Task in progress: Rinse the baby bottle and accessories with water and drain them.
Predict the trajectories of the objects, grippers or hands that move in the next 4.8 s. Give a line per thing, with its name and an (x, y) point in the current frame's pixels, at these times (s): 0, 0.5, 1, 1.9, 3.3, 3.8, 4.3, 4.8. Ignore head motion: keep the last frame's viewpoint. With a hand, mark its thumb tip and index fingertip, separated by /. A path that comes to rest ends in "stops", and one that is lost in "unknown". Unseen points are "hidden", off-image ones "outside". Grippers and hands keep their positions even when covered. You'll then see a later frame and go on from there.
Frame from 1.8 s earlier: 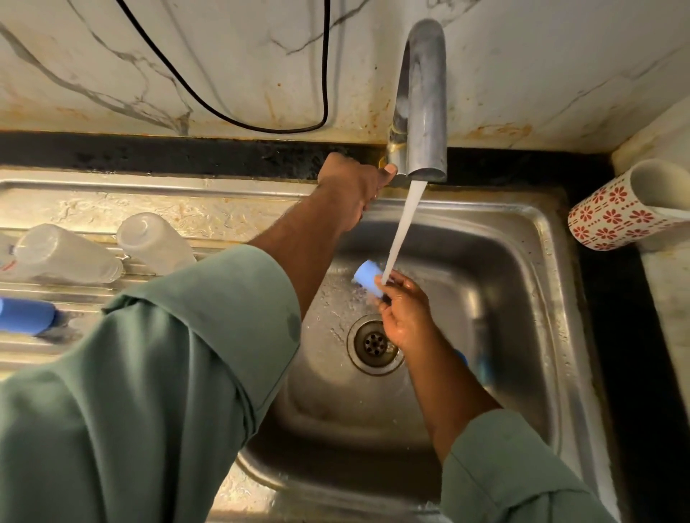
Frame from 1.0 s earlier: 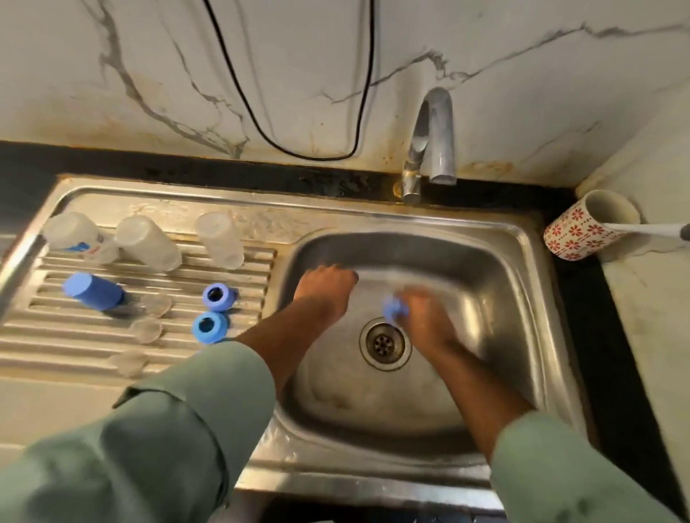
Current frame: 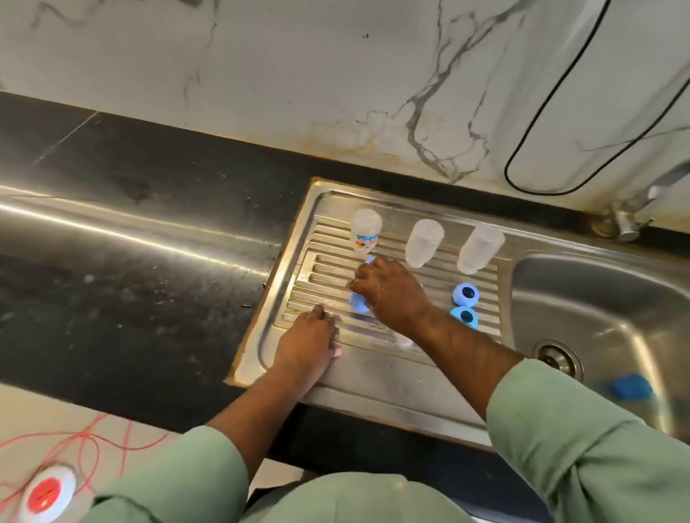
dark blue dome cap: (632, 387) (632, 387) (632, 387) (614, 385) (580, 324) (584, 306) (576, 304) (575, 306)
left hand: (341, 346)/(334, 317) (352, 330)/(346, 319) (553, 352)/(544, 341) (597, 345)/(588, 333) (621, 228)/(632, 224) stops
right hand: (374, 310)/(359, 297) (383, 318)/(364, 287) (581, 352)/(568, 336) (635, 383)/(612, 368) (584, 297)/(579, 302) (582, 290)/(585, 289) (577, 314)/(570, 289) (594, 293)/(576, 299)

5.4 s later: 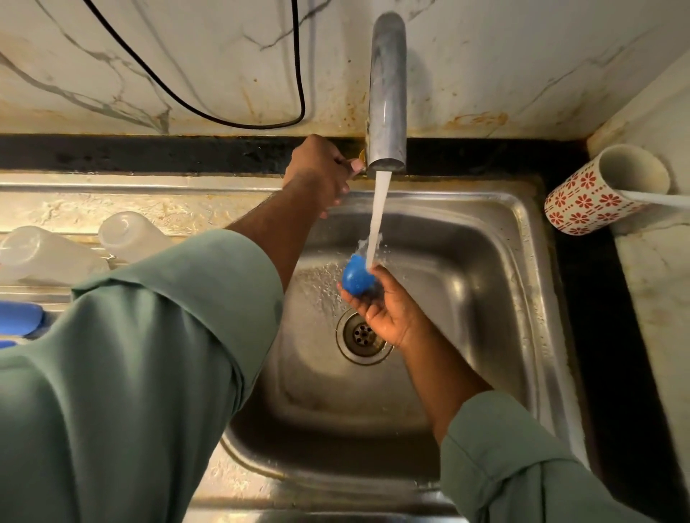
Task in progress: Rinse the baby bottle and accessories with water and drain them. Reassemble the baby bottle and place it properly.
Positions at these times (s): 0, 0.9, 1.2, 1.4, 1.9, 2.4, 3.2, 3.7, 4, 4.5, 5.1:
dark blue dome cap: (359, 275) (358, 270) (371, 264) (400, 319) (386, 328) (90, 379) outside outside stops
periwinkle screw ring: (144, 393) (144, 393) (144, 393) (144, 393) (144, 393) (144, 393) (144, 393) (144, 393) (140, 400) (218, 370) outside
clear silicone nipple: (54, 396) (54, 396) (54, 396) (54, 396) (54, 396) (54, 396) (54, 396) (54, 396) (53, 399) (20, 399) outside
metal tap handle: (360, 161) (369, 168) (375, 159) stops
left hand: (352, 171)/(341, 162) (371, 160)/(362, 160) (363, 181)/(362, 159) (353, 272)/(362, 224) (276, 366)/(279, 323) outside outside (12, 423)/(25, 385) (52, 406)/(58, 378) (85, 398)/(104, 370) outside
right hand: (365, 264)/(354, 268) (337, 291)/(349, 267) (360, 279)/(368, 242) (392, 322)/(397, 298) (365, 357)/(386, 339) (49, 442)/(38, 374) outside (85, 421)/(99, 387) (118, 420)/(130, 390) (207, 384)/(206, 388) outside

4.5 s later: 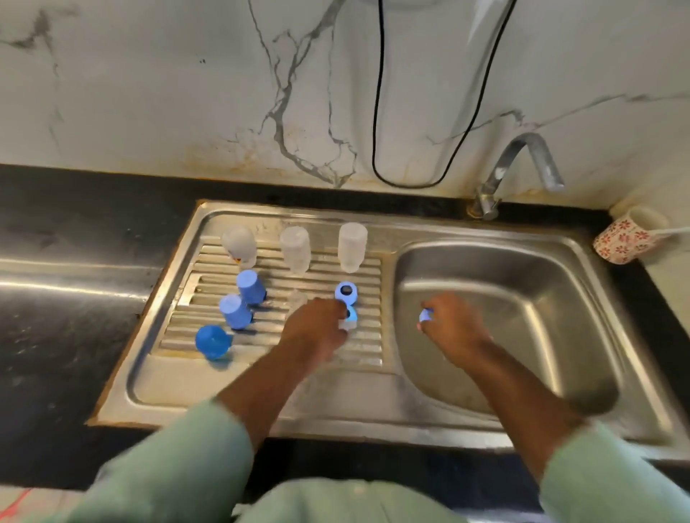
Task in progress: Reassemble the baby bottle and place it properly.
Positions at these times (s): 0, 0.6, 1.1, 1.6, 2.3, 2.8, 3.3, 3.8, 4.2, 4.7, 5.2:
periwinkle screw ring: (426, 316) (330, 303) (275, 319) (252, 303) (245, 317) (231, 322) (232, 315) (238, 302) (229, 305) (230, 305) (266, 290)
clear silicone nipple: (296, 328) (309, 303) (255, 321) (243, 304) (237, 315) (224, 320) (222, 312) (228, 300) (221, 302) (222, 302) (264, 269)
left hand: (344, 327)/(345, 316) (305, 313)/(307, 286) (255, 320)/(252, 252) (221, 292)/(241, 309) (248, 320)/(250, 315) (237, 322)/(237, 318) (229, 298)/(236, 299) (225, 285)/(254, 306) (231, 294)/(240, 295) (236, 294)/(243, 288) (265, 251)/(277, 248)
right hand: (425, 321)/(426, 323) (319, 325)/(326, 294) (257, 340)/(263, 295) (238, 332)/(249, 278) (217, 330)/(224, 291) (210, 336)/(209, 294) (200, 315)/(210, 300) (214, 293)/(210, 276) (210, 292)/(202, 276) (214, 290)/(208, 275) (252, 282)/(272, 254)

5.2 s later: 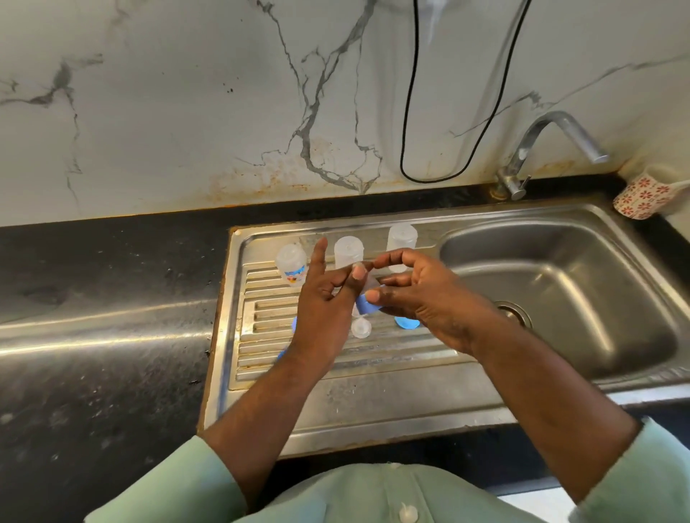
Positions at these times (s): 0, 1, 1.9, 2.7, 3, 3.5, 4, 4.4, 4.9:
light blue cylindrical bottle cap: (280, 329) (280, 329) (280, 329) hidden hidden (300, 335) (292, 279) (279, 289) (173, 260)
periwinkle screw ring: (368, 301) (473, 268) (369, 279) (356, 300) (328, 309) (251, 303) (274, 307) (282, 301) hidden
clear silicone nipple: (369, 280) hidden hidden (382, 295) (327, 291) (260, 285) (287, 295) hidden hidden
plain clear baby bottle: (401, 242) (417, 233) (316, 290) (325, 321) (305, 324) (240, 332) (252, 327) (265, 321) (194, 289)
left hand: (364, 263)/(378, 258) (427, 227)/(413, 201) (312, 282)/(305, 274) (341, 358)/(340, 301) (324, 347)/(294, 305) (269, 339)/(235, 307) (278, 342)/(251, 299) (296, 336)/(273, 291) (214, 286)/(191, 274)
right hand: (364, 295)/(369, 265) (468, 263)/(462, 251) (366, 268)/(363, 273) (345, 319)/(339, 293) (310, 294)/(319, 302) (320, 329)/(283, 323) (323, 286)/(296, 251) (293, 294)/(280, 258) (173, 288)/(187, 240)

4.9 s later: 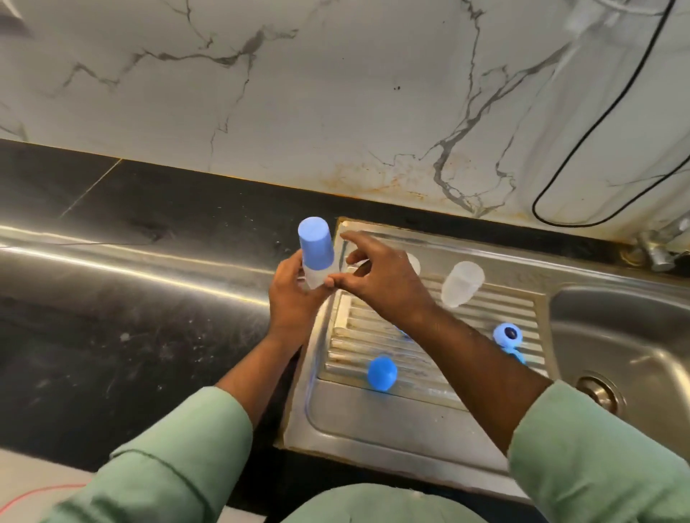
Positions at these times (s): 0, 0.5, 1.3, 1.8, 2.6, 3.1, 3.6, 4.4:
light blue cylindrical bottle cap: (316, 243) (292, 219) stops
turquoise screw ring: (514, 355) (514, 355) (514, 355) (513, 366) (536, 397) (499, 374) (486, 375) (490, 359)
clear silicone nipple: (456, 358) (456, 358) (456, 358) (461, 359) (472, 375) (483, 367) (486, 376) (491, 362)
plain clear baby bottle: (319, 274) (295, 249) stops
left hand: (340, 277)/(318, 258) (307, 257)/(294, 233) (421, 341)/(423, 323) (470, 358)/(461, 345) (487, 389)/(480, 369) (490, 383)/(476, 306) (494, 370)/(503, 322) (488, 366)/(499, 361)
right hand: (322, 273)/(339, 228) (317, 270)/(319, 267) (493, 330)/(490, 316) (516, 385)/(513, 351) (530, 393)/(526, 359) (496, 399)/(500, 355) (479, 397)/(487, 347) (485, 392)/(515, 351)

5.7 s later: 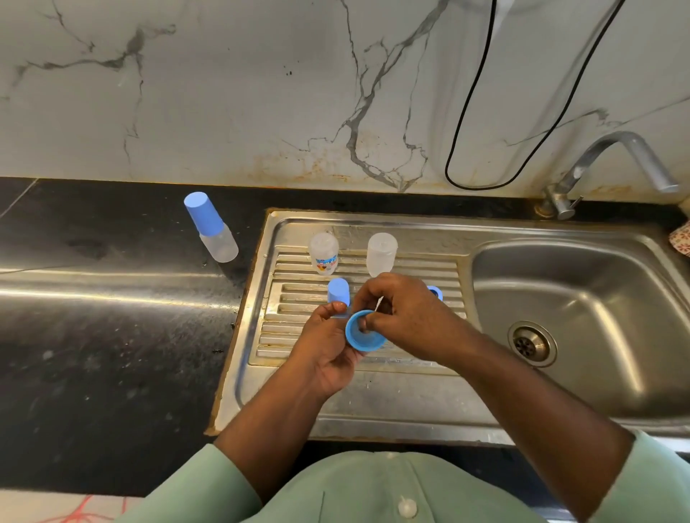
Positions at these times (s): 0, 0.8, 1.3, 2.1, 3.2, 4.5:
turquoise screw ring: (365, 331) (373, 307) (374, 303) (359, 318) (410, 256) (398, 287)
clear silicone nipple: (365, 329) (372, 307) (373, 301) (359, 318) (417, 250) (423, 281)
printed clear baby bottle: (325, 253) (325, 253) (325, 253) (325, 253) (330, 213) (353, 291)
left hand: (367, 318)/(350, 299) (381, 295)/(389, 291) (366, 285)/(391, 294) (349, 297)/(359, 303) (340, 225)/(327, 188) (367, 318)/(352, 274)
right hand: (355, 314)/(353, 310) (363, 296)/(364, 287) (359, 302)/(368, 285) (355, 305)/(355, 300) (401, 268)/(416, 227) (395, 280)/(387, 264)

